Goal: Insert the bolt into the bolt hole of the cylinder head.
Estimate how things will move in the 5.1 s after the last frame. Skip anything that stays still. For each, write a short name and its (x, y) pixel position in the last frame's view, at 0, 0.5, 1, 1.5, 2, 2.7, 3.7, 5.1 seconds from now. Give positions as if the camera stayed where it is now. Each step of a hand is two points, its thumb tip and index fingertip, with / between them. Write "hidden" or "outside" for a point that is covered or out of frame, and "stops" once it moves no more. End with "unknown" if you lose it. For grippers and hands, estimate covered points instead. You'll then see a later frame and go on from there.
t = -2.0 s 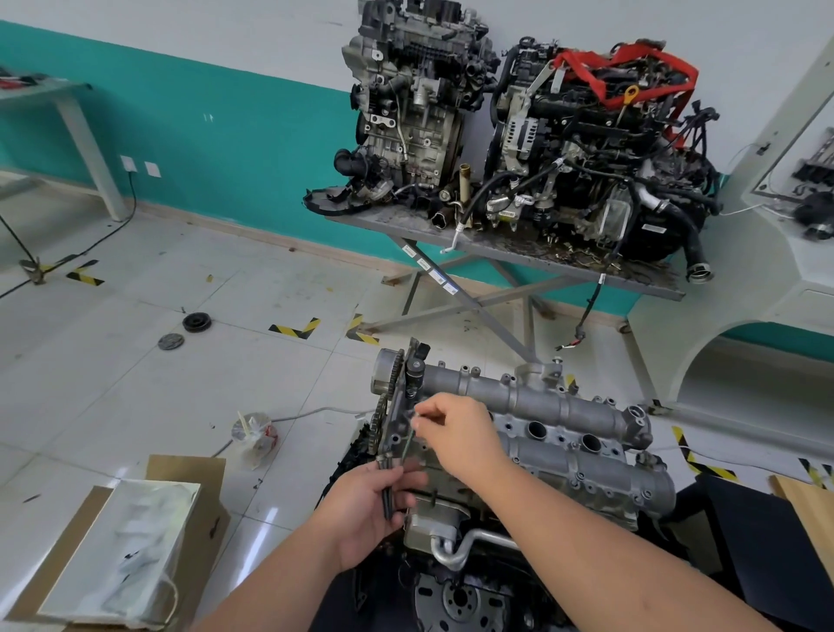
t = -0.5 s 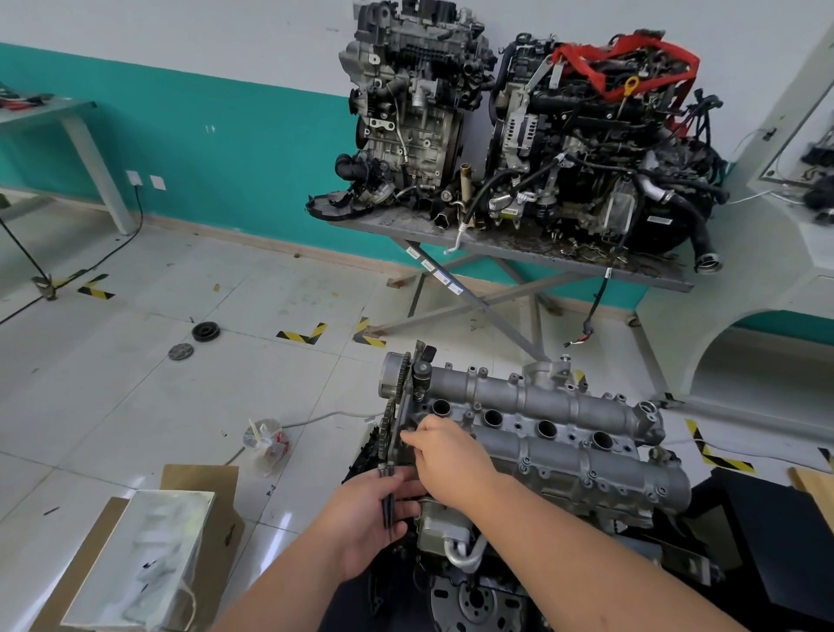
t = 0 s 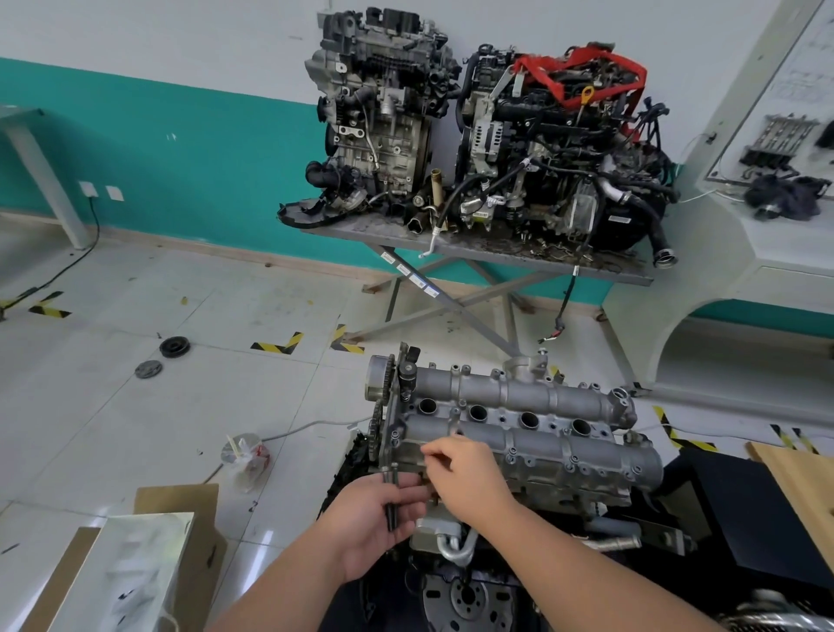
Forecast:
bunch of long dark bolts: (390, 504) (465, 493) (535, 488) (530, 480) (451, 505) hidden (482, 412) (463, 415)
left hand: (412, 498)/(426, 484) (489, 488)/(505, 479) (549, 465)/(564, 471) (542, 461)/(555, 468) (466, 470)/(477, 487) (409, 468)/(418, 481) (497, 413)/(505, 422) (471, 390)/(478, 391)
right hand: (428, 454)/(416, 443) (474, 461)/(467, 446) (540, 447)/(534, 442) (536, 441)/(539, 442) (459, 426)/(453, 434) (394, 431)/(397, 438) (494, 400)/(495, 393) (566, 382)/(547, 382)

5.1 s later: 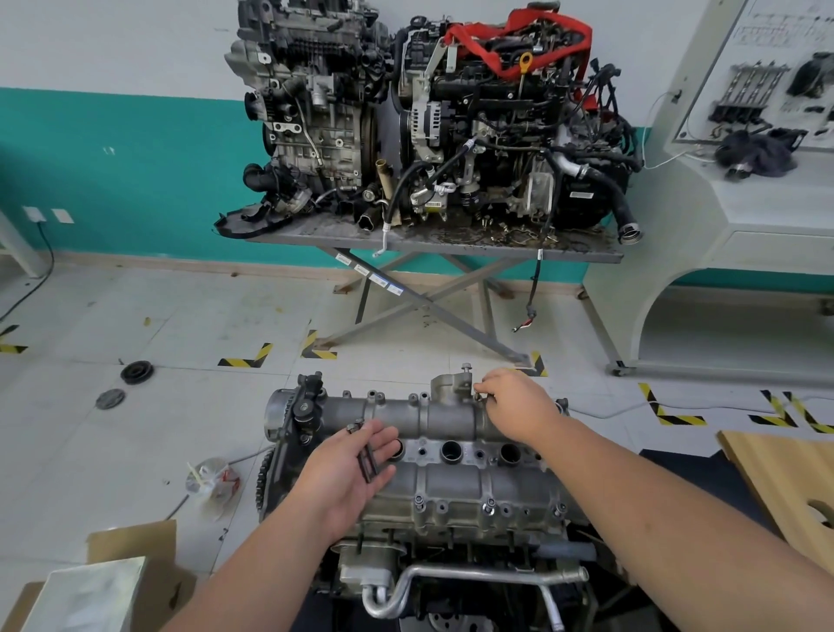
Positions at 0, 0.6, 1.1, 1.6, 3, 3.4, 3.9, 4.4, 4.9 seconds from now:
bunch of long dark bolts: (365, 459) (400, 467) (326, 452) (330, 458) hidden hidden hidden hidden hidden
long steel bolt: hidden hidden (428, 377) hidden (383, 353) (372, 383) (372, 385) (369, 395) hidden
left hand: (373, 428)/(386, 426) (420, 453)/(434, 454) (320, 417)/(347, 417) (321, 425)/(349, 424) (380, 464)/(384, 444) (379, 467)/(386, 447) (376, 471)/(385, 446) (378, 474)/(387, 448) (408, 456)/(419, 453)
right hand: (495, 400)/(477, 400) (409, 437)/(402, 422) (444, 358)/(445, 373) (439, 383)/(433, 391) (390, 335)/(389, 343) (373, 364)/(377, 377) (377, 368)/(385, 380) (380, 394)/(379, 402) (452, 401)/(444, 393)

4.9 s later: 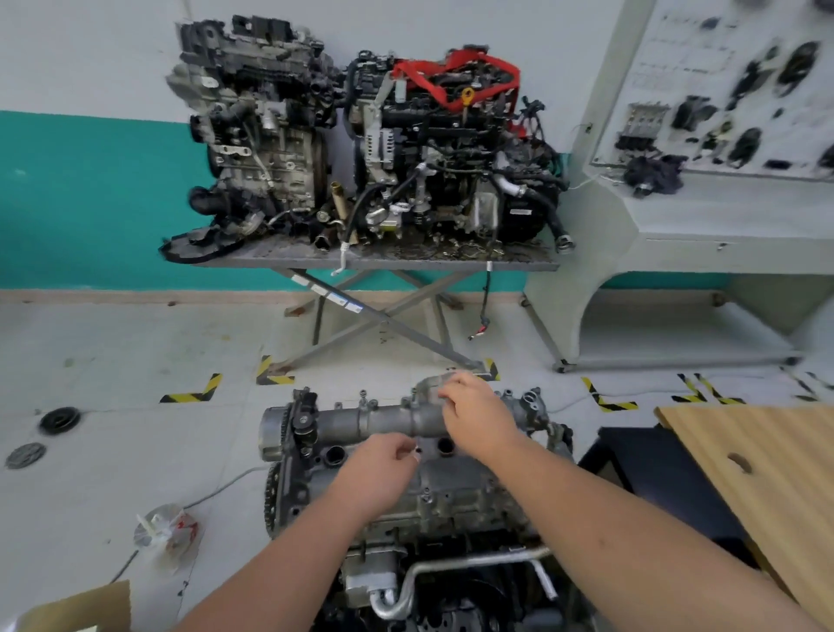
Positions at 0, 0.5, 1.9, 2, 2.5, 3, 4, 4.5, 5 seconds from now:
small bunch of steel bolts: hidden hidden outside outside hidden hidden outside (626, 462) hidden
steel bolt: hidden hidden outside outside outside outside outside (671, 453) (516, 400)
left hand: (414, 451)/(421, 448) (573, 470)/(575, 458) outside outside outside outside outside (659, 433)/(655, 466) (492, 398)/(499, 418)
right hand: (446, 397)/(436, 392) (583, 462)/(570, 452) outside outside outside outside outside (643, 442)/(657, 434) (514, 395)/(507, 395)

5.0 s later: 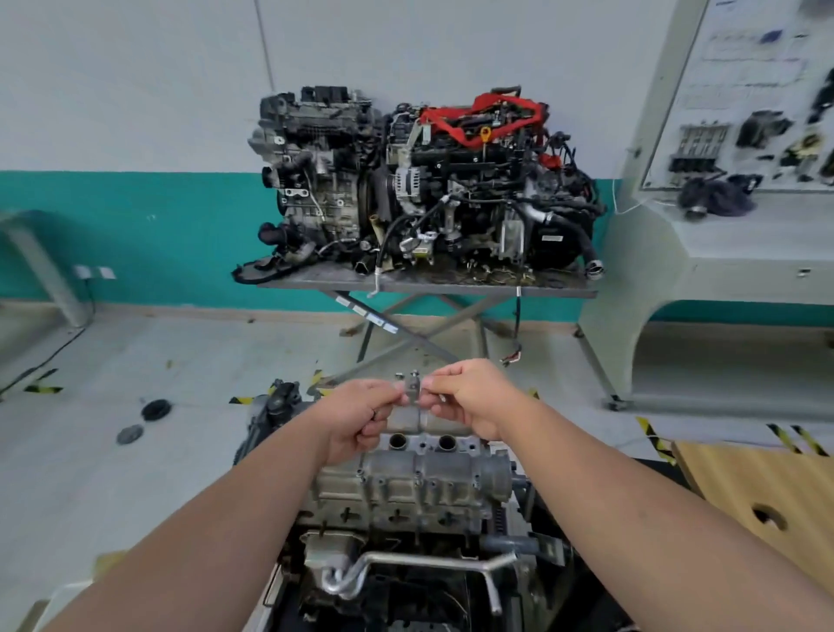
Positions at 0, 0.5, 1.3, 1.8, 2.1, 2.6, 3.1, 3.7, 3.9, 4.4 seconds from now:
steel bolt: (425, 392) (462, 433) (466, 437) hidden hidden hidden hidden hidden hidden hidden
left hand: (402, 388)/(404, 405) (395, 400)/(386, 425) (398, 420)/(388, 444) (384, 415)/(385, 437) (391, 417)/(383, 441) (403, 432)/(394, 448) (378, 406)/(382, 426) (381, 410)/(377, 430) (381, 408)/(376, 430) (374, 399)/(371, 427)
right hand: (425, 388)/(426, 389) (467, 430)/(468, 428) (470, 438)/(473, 440) (487, 444)/(472, 450) (488, 437)/(473, 442) (396, 423)/(390, 420) (429, 425)/(427, 432) (424, 428)/(427, 434) (427, 438)/(429, 449) (383, 417)/(389, 432)

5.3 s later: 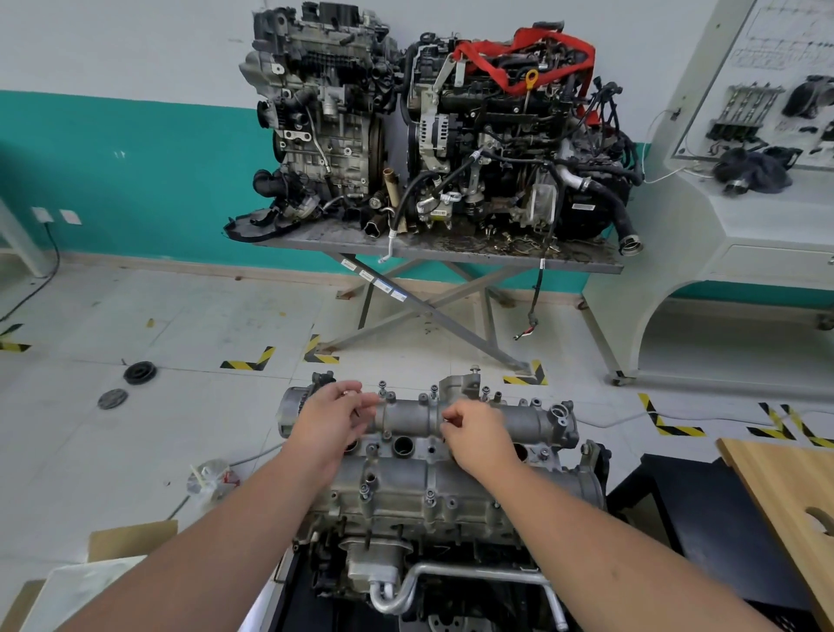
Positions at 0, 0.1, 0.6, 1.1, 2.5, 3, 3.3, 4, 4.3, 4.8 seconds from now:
left hand: (353, 396)/(359, 386) (340, 385)/(344, 376) (333, 373)/(328, 375) (355, 388)/(346, 391) (376, 429)/(369, 430) (348, 445)/(362, 457) (344, 439)/(374, 443) (620, 507)/(622, 488) outside outside
right hand: (443, 428)/(437, 431) (438, 437)/(430, 439) (438, 433)/(433, 440) (444, 447)/(441, 460) (440, 456)/(437, 474) (437, 458)/(436, 467) (440, 457)/(447, 477) (689, 522)/(674, 500) outside outside

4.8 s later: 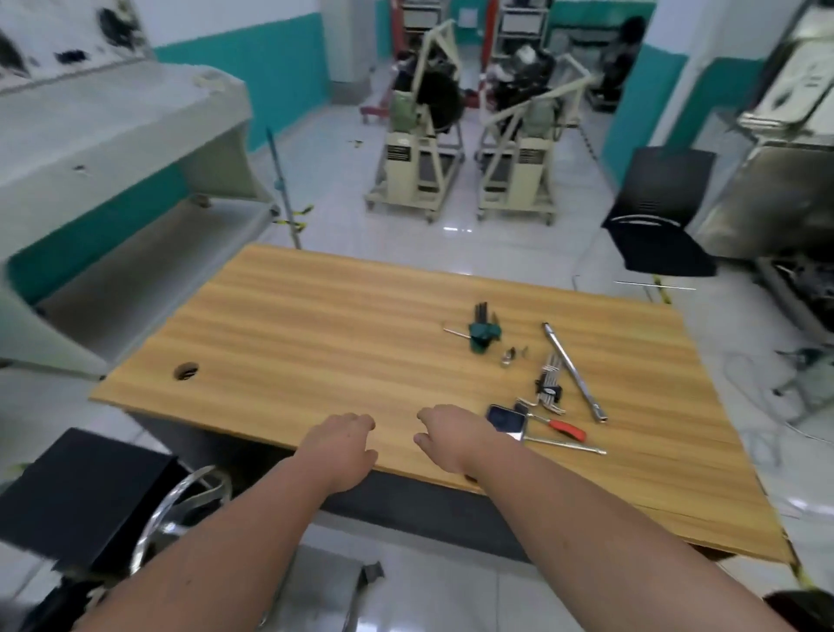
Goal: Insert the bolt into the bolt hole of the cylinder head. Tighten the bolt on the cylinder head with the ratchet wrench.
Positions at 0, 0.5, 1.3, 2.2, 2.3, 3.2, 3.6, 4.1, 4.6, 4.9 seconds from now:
left hand: (381, 441)/(377, 415) (452, 462)/(453, 449) (486, 465)/(477, 452) unknown
right hand: (420, 428)/(428, 416) (556, 452)/(545, 448) (497, 437)/(520, 434) unknown

